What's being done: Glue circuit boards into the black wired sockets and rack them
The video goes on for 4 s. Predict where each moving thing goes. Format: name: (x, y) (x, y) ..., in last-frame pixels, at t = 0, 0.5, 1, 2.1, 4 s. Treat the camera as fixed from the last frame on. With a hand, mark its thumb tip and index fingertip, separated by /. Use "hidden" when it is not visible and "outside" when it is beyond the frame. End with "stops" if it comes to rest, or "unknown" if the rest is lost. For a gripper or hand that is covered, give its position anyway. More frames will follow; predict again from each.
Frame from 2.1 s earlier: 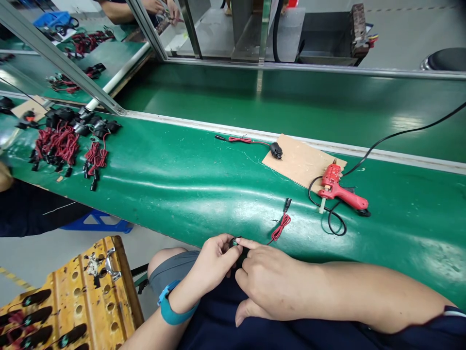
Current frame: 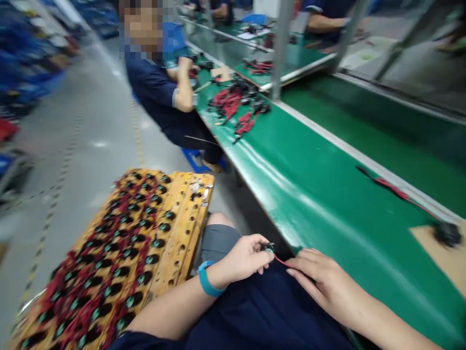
black socket with red wire: (268, 250) (185, 282) outside outside hidden
left hand: (276, 255)/(272, 251) (183, 286)/(197, 282) outside outside (201, 215)/(197, 206)
right hand: (291, 270)/(280, 267) (216, 266)/(210, 253) (233, 239)/(237, 232) (103, 349)/(97, 349) (286, 193)/(284, 192)

